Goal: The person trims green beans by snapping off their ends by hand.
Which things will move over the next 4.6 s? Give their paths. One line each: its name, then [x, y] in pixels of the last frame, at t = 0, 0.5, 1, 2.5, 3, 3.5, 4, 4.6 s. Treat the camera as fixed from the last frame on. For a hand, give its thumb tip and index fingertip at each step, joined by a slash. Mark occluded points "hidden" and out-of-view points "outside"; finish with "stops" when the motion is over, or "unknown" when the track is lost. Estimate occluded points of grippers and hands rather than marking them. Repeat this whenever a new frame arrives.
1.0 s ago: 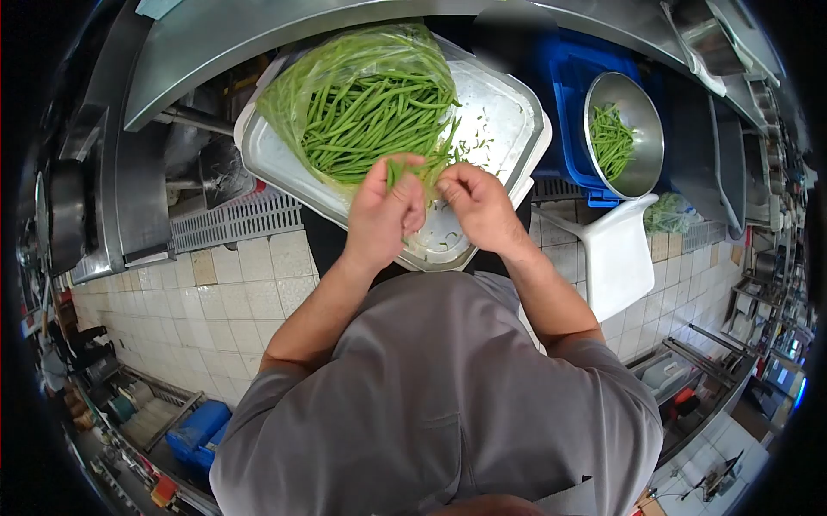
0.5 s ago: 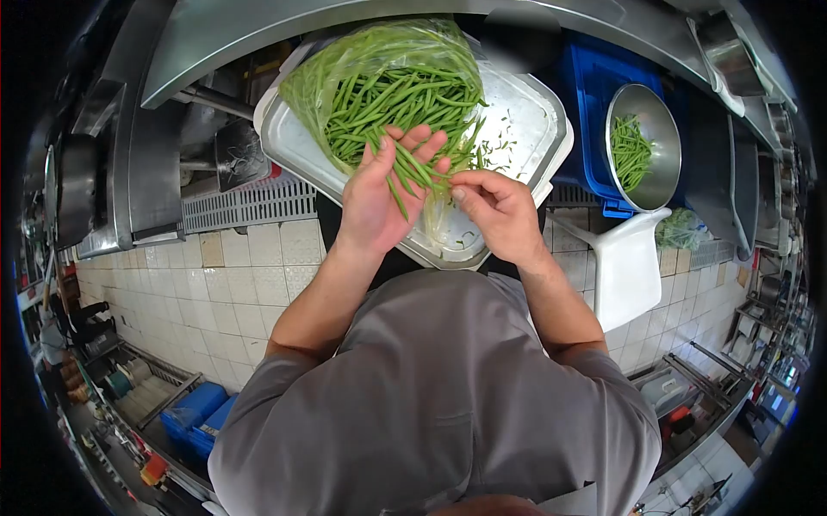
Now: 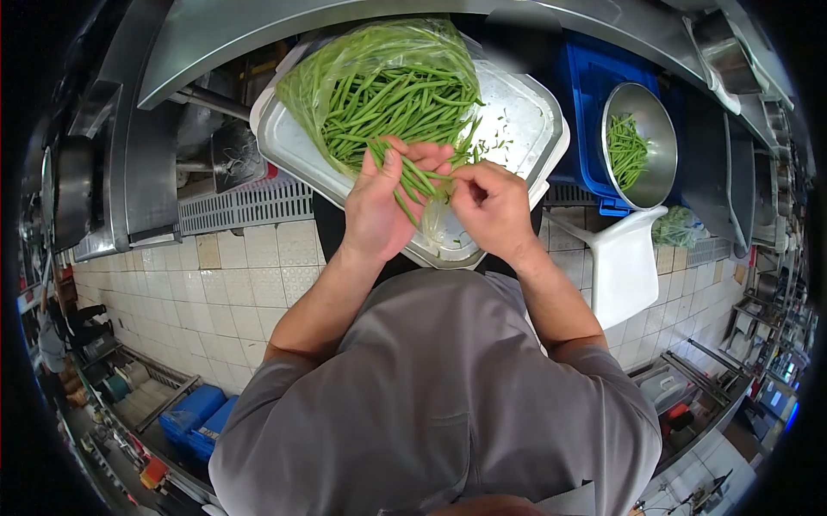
handful of green beans: [407, 174] [424, 181] [415, 187] [402, 177] [394, 169] [403, 172] [397, 172] [394, 167]
left hand: [389, 150]/[406, 146] [400, 153]/[412, 151] [391, 160]/[405, 159] [381, 153]/[395, 148] [370, 147]/[383, 139] [381, 150]/[398, 146] [370, 149]/[383, 145] [366, 144]/[381, 139]
right hand: [459, 183]/[455, 175] [468, 160]/[461, 159] [529, 148]/[522, 145] [442, 197]/[436, 182] [449, 194]/[447, 176] [428, 208]/[428, 196] [428, 204]/[425, 191] [427, 214]/[428, 203]

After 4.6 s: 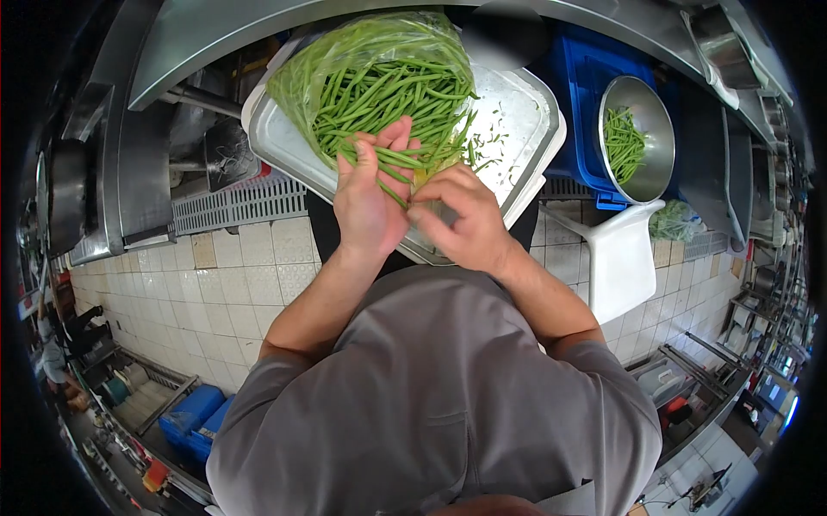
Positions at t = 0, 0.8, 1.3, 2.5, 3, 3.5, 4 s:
handful of green beans: [386, 163] [438, 152] hidden hidden hidden hidden hidden
small bunch of green beans: hidden hidden hidden [459, 160] [453, 170] [447, 182] [449, 181]
left hand: [358, 140]/[373, 134] [420, 111]/[440, 107] [601, 134]/[601, 127] [446, 184]/[442, 150] [441, 190]/[445, 181] [433, 196]/[437, 196] [441, 195]/[440, 195]
right hand: [421, 210]/[422, 200] [478, 203]/[478, 192] [493, 215]/[498, 206] [489, 170]/[486, 156] [463, 182]/[456, 154] [471, 176]/[468, 171] [474, 181]/[469, 172]

